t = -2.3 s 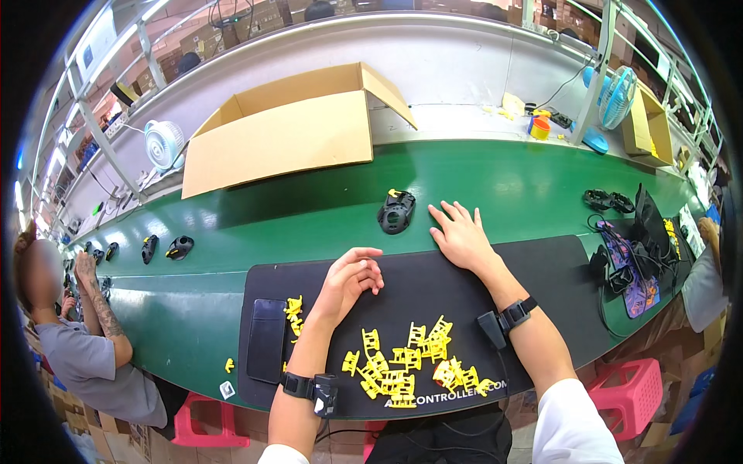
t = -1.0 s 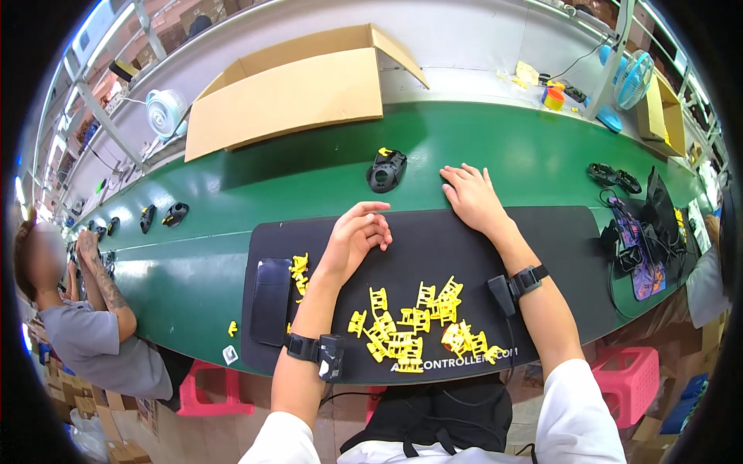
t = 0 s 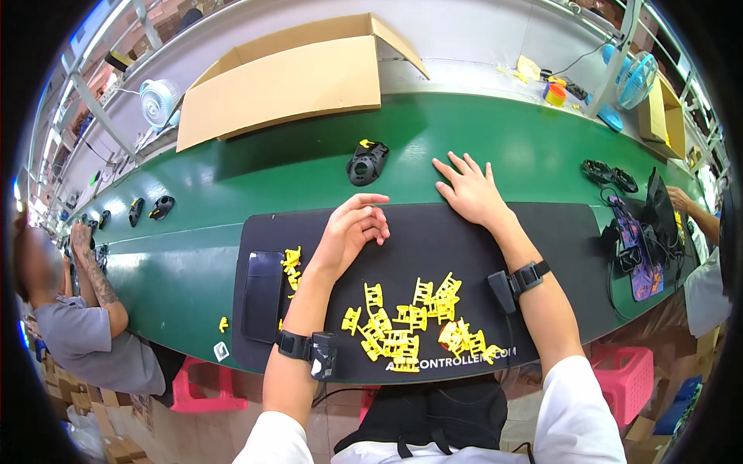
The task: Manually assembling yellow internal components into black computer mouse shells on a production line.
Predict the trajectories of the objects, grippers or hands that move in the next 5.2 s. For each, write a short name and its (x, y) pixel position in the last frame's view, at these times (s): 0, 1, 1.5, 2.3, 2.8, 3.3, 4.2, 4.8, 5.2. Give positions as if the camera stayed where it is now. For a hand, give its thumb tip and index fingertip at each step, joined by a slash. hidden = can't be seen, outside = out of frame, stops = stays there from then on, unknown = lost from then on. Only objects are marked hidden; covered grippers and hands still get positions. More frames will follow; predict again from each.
black mouse shell: (597, 172) (597, 172) (584, 167) (242, 341) (179, 366) (156, 340) (204, 211) (295, 196) (304, 185)
yellow ladder-shaped plastic part: (446, 296) (446, 296) (446, 296) (446, 296) (445, 298) (463, 248) (421, 158) (429, 163) (395, 194)
left hand: (368, 208)/(386, 200) (365, 209)/(382, 202) (368, 209)/(386, 202) (382, 198)/(394, 189) (355, 187)/(372, 185) (344, 185)/(374, 179) (343, 187)/(369, 175) (343, 187)/(363, 176) (364, 203)/(374, 182)
right hand: (441, 186)/(440, 162) (439, 188)/(434, 167) (577, 174)/(585, 162) (442, 214)/(445, 196) (459, 304)/(456, 291) (479, 240)/(462, 240) (427, 163)/(415, 149) (435, 165)/(418, 154) (402, 190)/(401, 180)

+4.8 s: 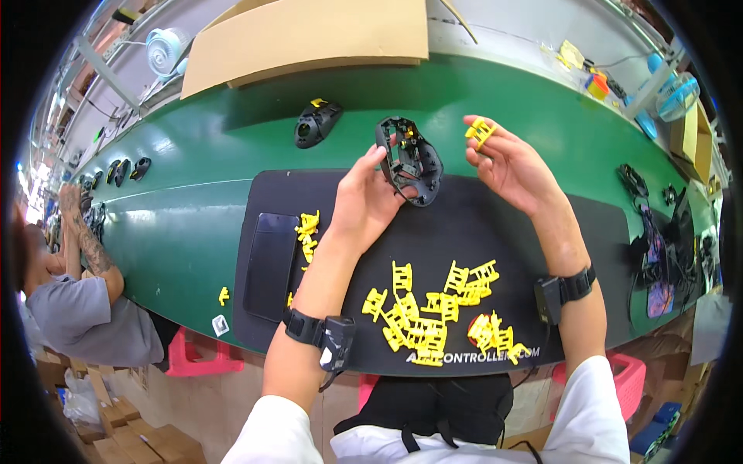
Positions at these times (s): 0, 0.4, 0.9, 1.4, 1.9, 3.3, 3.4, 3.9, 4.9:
black mouse shell: (410, 161) (420, 164) (432, 166) (431, 165) (429, 186) (404, 181) (409, 171) (507, 128) (440, 117)
black mouse shell: (632, 181) (632, 181) (632, 181) (632, 181) (632, 181) (632, 181) (632, 181) (632, 181) (406, 174)
yellow ladder-shaped plastic part: (479, 132) (441, 162) (437, 163) (437, 166) (437, 182) (410, 179) (401, 176) hidden hidden
left hand: (377, 146)/(401, 136) (404, 168)/(415, 145) (428, 191)/(421, 146) (408, 169)/(422, 148) (402, 173)/(430, 160) (373, 146)/(412, 157) (364, 143)/(400, 148) (377, 154)/(404, 158) (388, 150)/(397, 143)
right hand: (484, 136)/(465, 120) (448, 158)/(446, 147) (447, 157)/(447, 148) (452, 151)/(446, 135) (435, 177)/(427, 145) (416, 226)/(393, 160) (407, 218)/(397, 155) (502, 143)/(513, 135) (460, 194)/(477, 185)

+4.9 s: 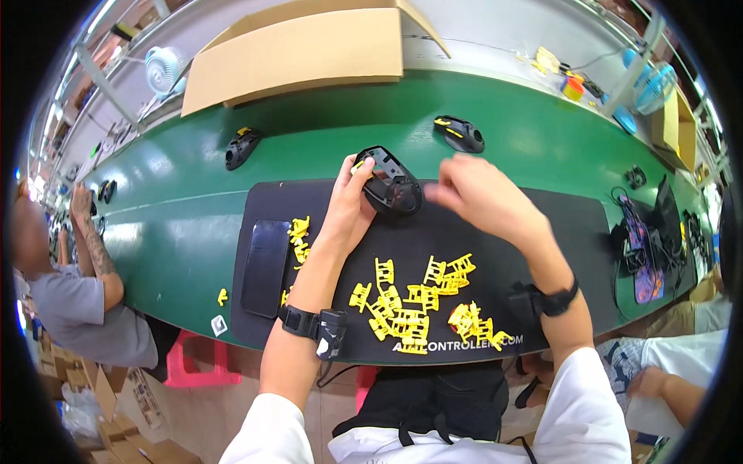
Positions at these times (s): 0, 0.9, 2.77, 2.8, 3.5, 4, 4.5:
black mouse shell: (388, 182) (361, 181) (402, 181) (402, 178) (385, 185) (383, 198) (377, 187)
yellow ladder-shaped plastic part: (435, 270) (431, 167) (407, 173) (410, 170) (394, 186) (389, 207) (383, 191)
left hand: (367, 159)/(377, 152) (331, 149)/(382, 154) (400, 183)/(402, 156) (395, 178)/(401, 153) (353, 158)/(396, 164) (369, 161)/(403, 182) (345, 161)/(373, 169)
right hand: (433, 194)/(450, 186) (435, 166)/(433, 166) (424, 166)/(421, 154) (425, 162)/(421, 148) (418, 185)/(407, 140) (404, 235)/(382, 173) (382, 223)/(379, 164)

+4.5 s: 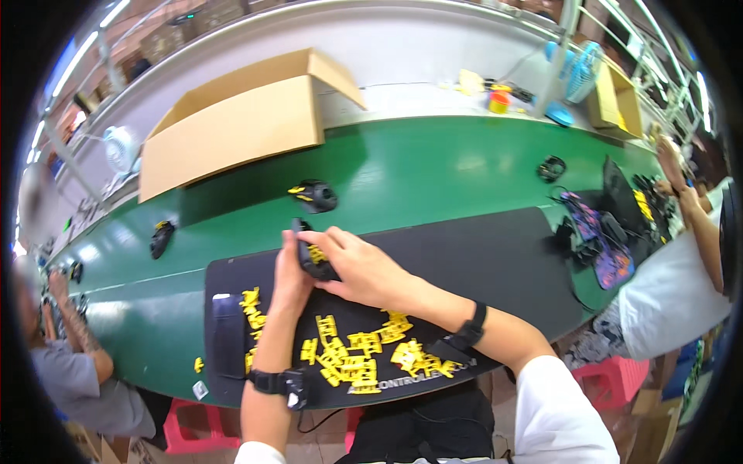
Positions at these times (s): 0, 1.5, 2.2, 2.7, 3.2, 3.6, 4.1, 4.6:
black mouse shell: (312, 251) (305, 206) stops
black mouse shell: (551, 169) (351, 252) (301, 260) (300, 234) (298, 234) (307, 237) (308, 235) (308, 241)
yellow ladder-shaped plastic part: (397, 307) (397, 307) (408, 283) (362, 209) (343, 207) (336, 223) (336, 229) (339, 237)
left hand: (284, 231)/(312, 232) (298, 229)/(341, 218) (307, 230)/(334, 223) (303, 228)/(316, 211) (302, 234)/(319, 213) (315, 242)/(317, 213) (323, 244)/(322, 216) (307, 235)/(327, 218)
right hand: (321, 282)/(306, 232) (384, 219)/(379, 211) (414, 296)/(422, 287) (365, 210)/(374, 224) (349, 213)/(345, 203) (345, 224)/(346, 213) (348, 228)/(340, 216) (348, 222)/(334, 199)

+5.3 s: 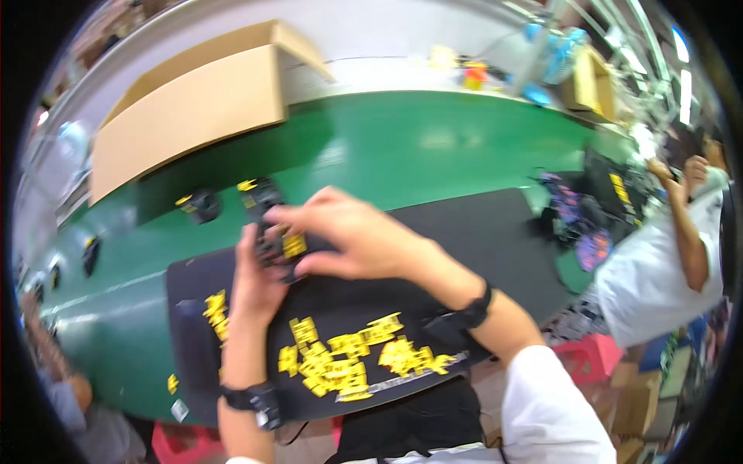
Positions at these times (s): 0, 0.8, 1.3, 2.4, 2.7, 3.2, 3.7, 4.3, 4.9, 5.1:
black mouse shell: (280, 246) (300, 262) (397, 238) (375, 240) (376, 236) (390, 216) (403, 190) (395, 207) (382, 204) (382, 204)
yellow ladder-shaped plastic part: (294, 244) (352, 226) (385, 216) (407, 222) (411, 219) (417, 205) (418, 182) (395, 198) (392, 183) (392, 183)
left hand: (247, 225)/(282, 223) (264, 228)/(300, 234) (200, 329)/(153, 315) (169, 394)/(160, 371) (166, 397)/(162, 373) (163, 398)/(166, 378) (164, 389)/(175, 378) (161, 391)/(170, 384) (160, 384)/(170, 378) (184, 418)/(168, 414)
right hand: (307, 263)/(276, 210) (312, 301)/(293, 272) (424, 190)/(417, 190) (441, 190)/(429, 191) (443, 189)/(432, 190) (449, 190)/(435, 184) (459, 186)/(447, 179) (436, 196)/(428, 191) (434, 189)/(431, 173) (443, 190)/(436, 185)

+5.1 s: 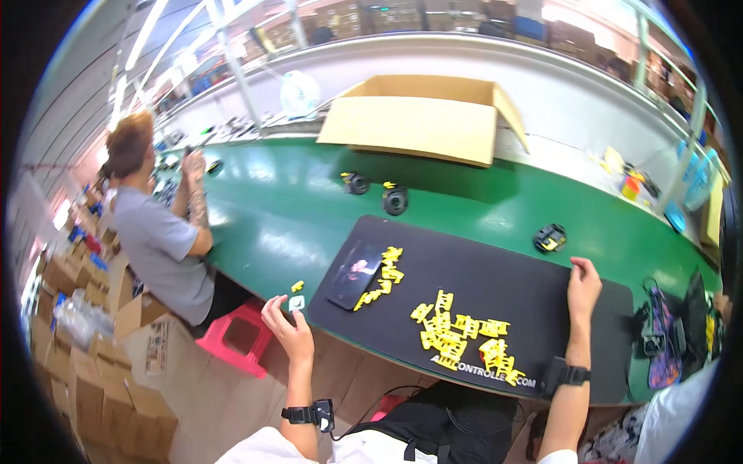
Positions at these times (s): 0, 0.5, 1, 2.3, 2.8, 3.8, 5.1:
small yellow plastic piece: (297, 285) (297, 285) (301, 275) (366, 300) (361, 295) (376, 290) (371, 288)
left hand: (295, 310)/(286, 298) (297, 313)/(287, 302) (299, 280)/(295, 280) (360, 310)/(356, 305) (353, 308)/(350, 307) (365, 295)/(362, 294) (366, 299)/(365, 293)
right hand: (578, 266)/(576, 261) (573, 264)/(569, 262) (566, 265)/(562, 263) (564, 270)/(561, 269) (562, 270)/(558, 268) (564, 272)/(559, 271) (569, 269)/(565, 267)

